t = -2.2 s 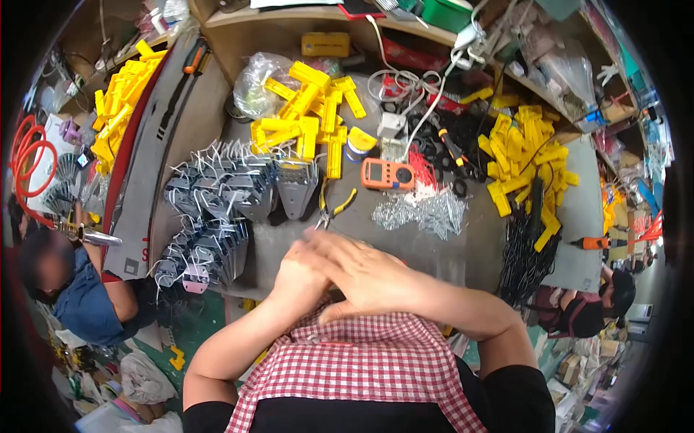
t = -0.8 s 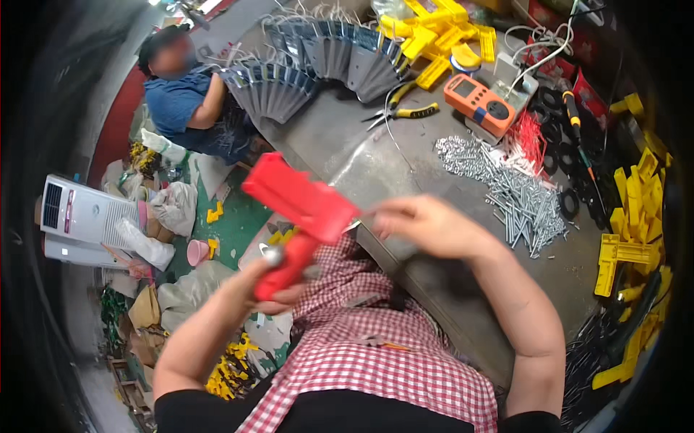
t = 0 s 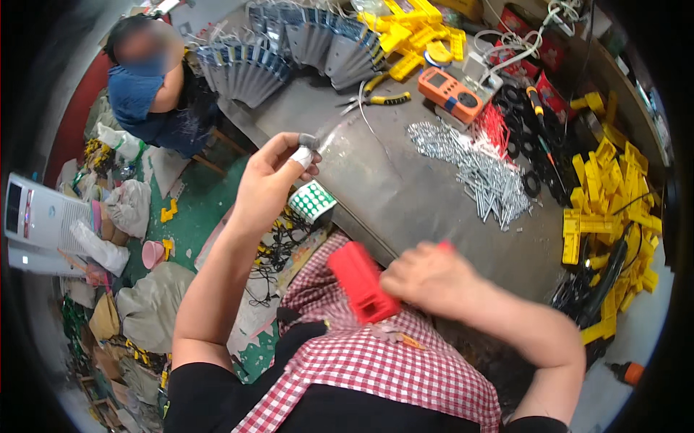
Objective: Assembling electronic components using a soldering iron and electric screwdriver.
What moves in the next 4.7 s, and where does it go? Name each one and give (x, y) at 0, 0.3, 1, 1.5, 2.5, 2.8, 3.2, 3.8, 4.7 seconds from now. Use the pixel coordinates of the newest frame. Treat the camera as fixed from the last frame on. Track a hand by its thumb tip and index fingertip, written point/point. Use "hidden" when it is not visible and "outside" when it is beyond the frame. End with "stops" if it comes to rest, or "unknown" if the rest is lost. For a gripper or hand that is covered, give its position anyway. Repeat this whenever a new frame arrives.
red plastic handle housing: (367, 281) (381, 270) (447, 350) outside hidden hidden hidden hidden hidden
metal heating plate with perforated guard: (354, 57) (354, 57) (354, 57) (354, 57) (354, 57) (354, 57) (354, 57) (396, 194) (381, 184)
black ring gasket: (531, 183) (531, 183) (531, 183) (531, 183) (531, 183) (531, 183) (504, 199) (447, 229) (468, 234)
left hand: (306, 156)/(314, 146) (315, 177)/(325, 173) (335, 191)/(341, 191) (392, 223)/(392, 226) (406, 259)/(415, 251) (378, 252)/(387, 243) (312, 91)/(308, 82) (352, 189)/(380, 174) (406, 234)/(438, 204)
right hand: (406, 285)/(400, 280) (417, 271)/(417, 264) (458, 378)/(464, 377) outside outside (512, 247)/(516, 238) (536, 199)/(541, 194) (435, 254)/(453, 233) (428, 246)/(435, 237)

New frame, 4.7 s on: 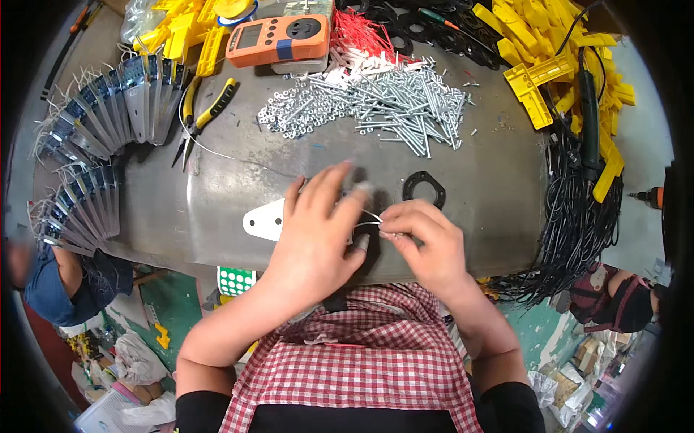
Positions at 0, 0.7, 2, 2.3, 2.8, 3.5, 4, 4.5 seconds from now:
metal heating plate with perforated guard: (278, 221) (305, 213) (324, 229) stops
black ring gasket: (424, 191) (393, 215) (371, 226) stops
yellow plastic handle housing: hidden hidden (241, 141) (253, 132) (331, 159) (353, 152) (350, 126) (347, 124)
long silver screw: hidden hidden hidden hidden (356, 149) (386, 142) (364, 104) hidden
long silver screw: hidden hidden hidden hidden hidden hidden (391, 151) (415, 142)
left hand: (352, 241)/(362, 185) (365, 236)/(375, 190) (230, 170)/(226, 141) (254, 165)/(245, 135) (312, 185)/(293, 130) (340, 195)/(320, 128) (337, 163)/(340, 117) (363, 178)/(318, 113)
right hand: (386, 238)/(387, 226) (387, 237)/(418, 170) (460, 115)/(459, 105) (391, 136)/(382, 124) (398, 157)/(384, 144) (415, 180)/(405, 159) (431, 172)/(428, 147) (430, 120)/(456, 111)

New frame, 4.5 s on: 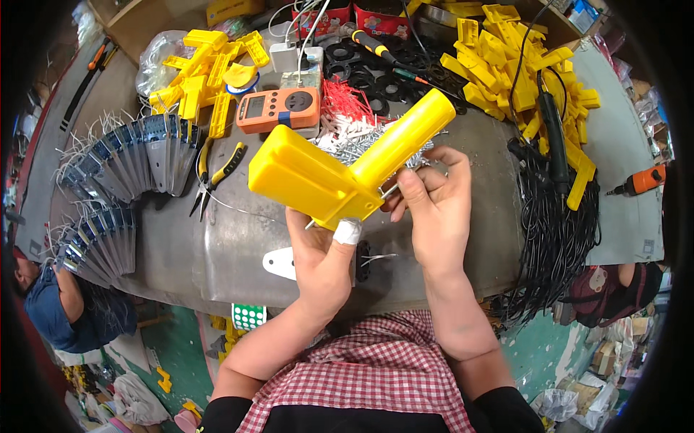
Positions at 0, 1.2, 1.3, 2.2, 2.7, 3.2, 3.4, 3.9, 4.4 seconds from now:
metal heating plate with perforated guard: (293, 263) (299, 261) (300, 261) (310, 267) (312, 268) (316, 268) (316, 266) (316, 265) (308, 265)
yellow plastic handle housing: (338, 182) (393, 250) (386, 250) (394, 253) (403, 255) (412, 257) (413, 255) (410, 255) (396, 254)
dark green electric screwdriver: (554, 139) (554, 139) (554, 139) (569, 118) hidden hidden hidden (497, 146) (492, 150)
long silver screw: (389, 191) (366, 276) hidden hidden hidden hidden hidden hidden hidden
left hand: (352, 220)/(317, 174) (353, 286)/(360, 235) (355, 287)/(363, 235) (375, 289)/(368, 242) (384, 286)/(374, 242) (394, 289)/(384, 242) (389, 289)/(383, 244) (388, 291)/(382, 245) (372, 288)/(368, 241)
right hand: (399, 173)/(419, 162) (431, 270)/(417, 235) (427, 272)/(411, 238) (560, 143)/(573, 130) (453, 66)/(450, 52) outside outside outside (505, 182)/(517, 161)

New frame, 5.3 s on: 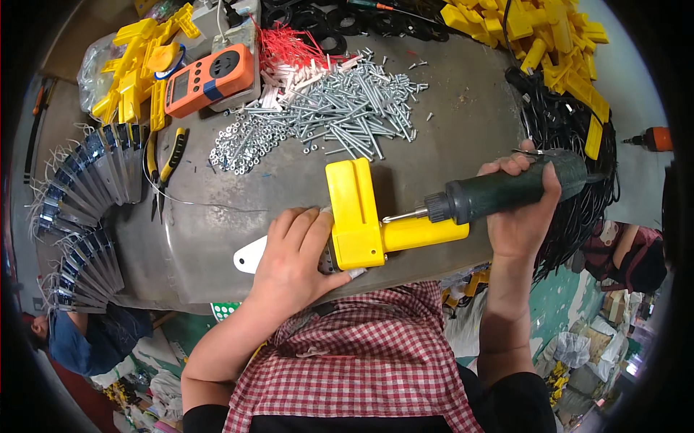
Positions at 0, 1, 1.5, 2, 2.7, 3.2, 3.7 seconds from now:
metal heating plate with perforated guard: (266, 253) (297, 256) (303, 257) (305, 260) (271, 259) (276, 251) (295, 233)
black ring gasket: hidden (331, 249) (335, 247) (334, 247) (337, 248) (345, 234) hidden
yellow plastic handle housing: (364, 227) (360, 231) (364, 225) (362, 227) (366, 228) (374, 213) (360, 212)
dark green electric screwdriver: (504, 189) (487, 197) (487, 195) (492, 204) (497, 201) (507, 189) (503, 216)
left hand: (343, 270)/(330, 216) (297, 171)/(304, 151) (307, 243)/(300, 236) (310, 244)/(301, 239) (307, 251)/(310, 236) (315, 239)/(321, 223) (332, 251)/(309, 193)
right hand: (550, 168)/(526, 141) (536, 180)/(515, 147) (535, 179)/(514, 148) (540, 188)/(522, 161) (550, 185)/(530, 158) (565, 176)/(544, 146) (559, 204)/(539, 167)

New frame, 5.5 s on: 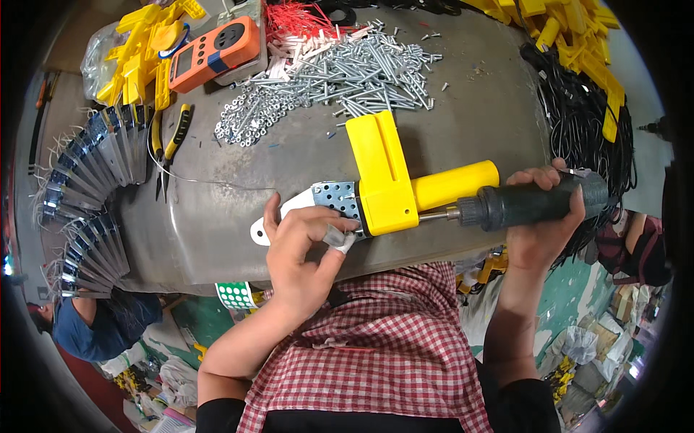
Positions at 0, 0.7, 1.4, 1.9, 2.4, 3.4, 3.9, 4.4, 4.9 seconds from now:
metal heating plate with perforated guard: (316, 209) (309, 212) (291, 217) (291, 207) (229, 221) (290, 247) stops
black ring gasket: (360, 210) (351, 212) (340, 208) hidden hidden hidden (325, 238) stops
yellow plastic handle housing: (393, 187) (382, 187) (374, 185) (350, 180) (251, 148) (367, 243) stops
dark green electric screwdriver: (528, 202) (522, 199) (512, 193) (527, 71) (511, 54) stops
black power cord: hidden hidden hidden hidden (587, 178) (539, 163) (520, 151) (513, 138) (516, 141)
left hand: (335, 245)/(333, 240) (334, 240)/(324, 238) (331, 243)/(332, 228) (317, 241)/(309, 223) (209, 225)/(204, 196) (377, 174)/(391, 149) (309, 82)/(308, 67) (352, 202)/(359, 182) (340, 186)/(335, 167)
right hand: (578, 192)/(561, 159) (574, 185)/(556, 158) (568, 179)/(549, 150) (528, 32)/(525, 35) (588, 177)/(598, 168) (444, 151)/(441, 125) (398, 154)/(390, 146) (376, 165)/(373, 164) (378, 187)/(382, 179)

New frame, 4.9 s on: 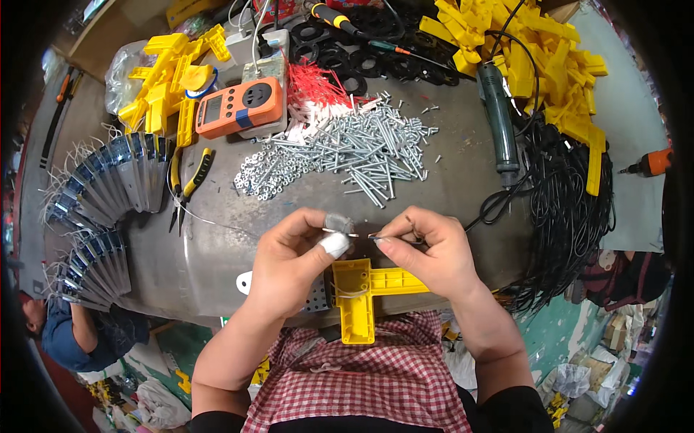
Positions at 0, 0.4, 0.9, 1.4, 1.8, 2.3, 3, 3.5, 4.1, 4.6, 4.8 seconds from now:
black power cord: (490, 211) (490, 211) (495, 208) (502, 218) (498, 224) (497, 231) (493, 229) (496, 227) (492, 222) (488, 218) (496, 223)
white insulating sleeve: (340, 233) (336, 236) (381, 204) (418, 179) (403, 186) (394, 252) (369, 248) (369, 225) hidden hidden hidden
white insulating sleeve: hidden hidden hidden hidden hidden (334, 201) (350, 222) (349, 218) hidden hidden hidden
left hand: (346, 246)/(342, 230) (348, 247)/(341, 230) (379, 221)/(383, 209) (379, 118)/(382, 109) (390, 108)/(391, 100) (339, 208)/(337, 191) (344, 228)/(342, 217) (356, 228)/(354, 217) (356, 234)/(357, 219) (312, 247)/(321, 235) (249, 219)/(267, 201)
right hand: (376, 247)/(379, 240) (370, 249)/(376, 242) (396, 229)/(384, 180) (434, 174)/(421, 170) (418, 181)/(408, 177) (389, 221)/(388, 221) (374, 227)/(376, 224) (381, 226)/(373, 204) (385, 243)/(380, 217) (368, 238)/(366, 222) (376, 227)/(370, 223)

